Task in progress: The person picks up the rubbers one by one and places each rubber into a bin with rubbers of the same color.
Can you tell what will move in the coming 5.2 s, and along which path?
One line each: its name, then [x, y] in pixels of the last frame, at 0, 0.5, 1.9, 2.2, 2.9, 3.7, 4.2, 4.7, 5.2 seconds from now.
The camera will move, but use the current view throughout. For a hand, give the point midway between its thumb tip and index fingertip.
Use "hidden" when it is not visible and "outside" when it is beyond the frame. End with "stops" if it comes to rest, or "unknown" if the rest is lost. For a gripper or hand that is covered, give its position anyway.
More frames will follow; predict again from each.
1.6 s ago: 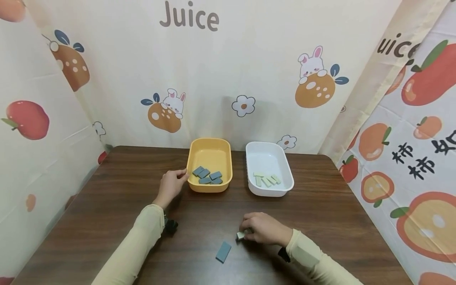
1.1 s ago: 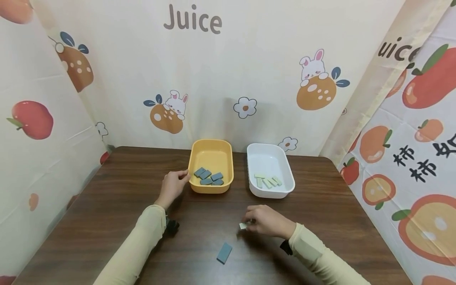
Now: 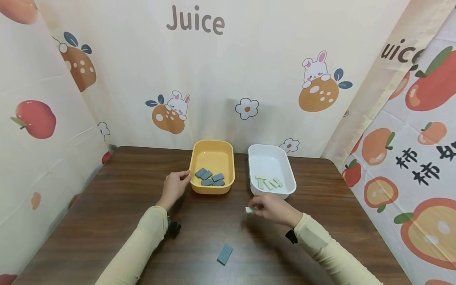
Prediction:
pale green rubber: [250, 209] [252, 197] [264, 176] [264, 174] stops
right hand: [251, 213] [253, 202] [265, 179] [266, 177] [268, 174] [270, 175] [269, 172] [271, 170] [280, 170]

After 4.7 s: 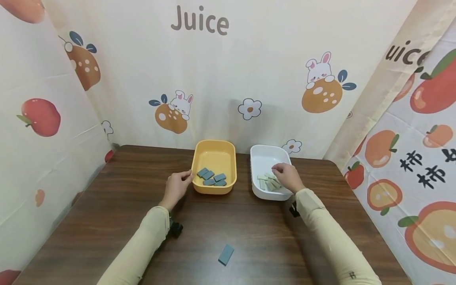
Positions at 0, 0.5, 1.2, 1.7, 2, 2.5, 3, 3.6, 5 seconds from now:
left hand: [191, 174] [191, 173] [191, 175] [191, 176] [191, 176] [191, 177] [189, 176] [201, 182] [230, 227]
right hand: [273, 171] [282, 171] [296, 176] [300, 182] [299, 184] [298, 186] stops

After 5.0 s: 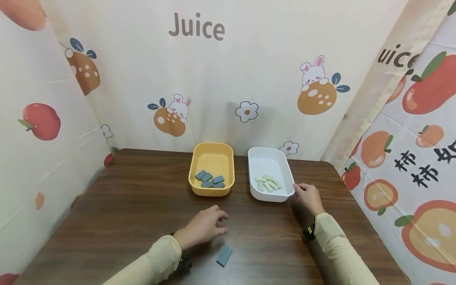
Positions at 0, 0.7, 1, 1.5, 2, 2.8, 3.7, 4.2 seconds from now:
blue-grey rubber: [224, 255] [224, 255] [224, 255] [227, 255] [227, 253] [226, 254] [226, 232] [221, 215]
left hand: [228, 228] [235, 248] [235, 256] [233, 262] [232, 261] [230, 261] [231, 236] [227, 217]

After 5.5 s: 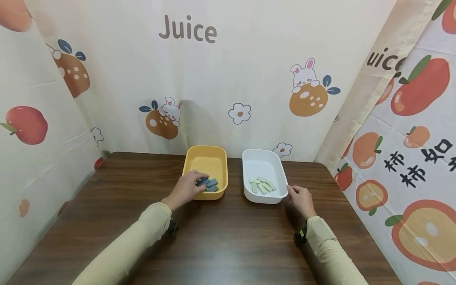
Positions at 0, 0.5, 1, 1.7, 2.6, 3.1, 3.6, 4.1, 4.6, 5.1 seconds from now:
blue-grey rubber: [202, 182] [203, 177] [205, 170] [210, 171] [211, 176] stops
left hand: [207, 183] [207, 178] [207, 171] [211, 172] [211, 175] [210, 175] [209, 174] [206, 172] stops
right hand: [289, 191] [289, 191] [288, 191] [289, 192] [289, 193] [290, 193] [289, 191] [291, 186] [293, 183] [288, 178]

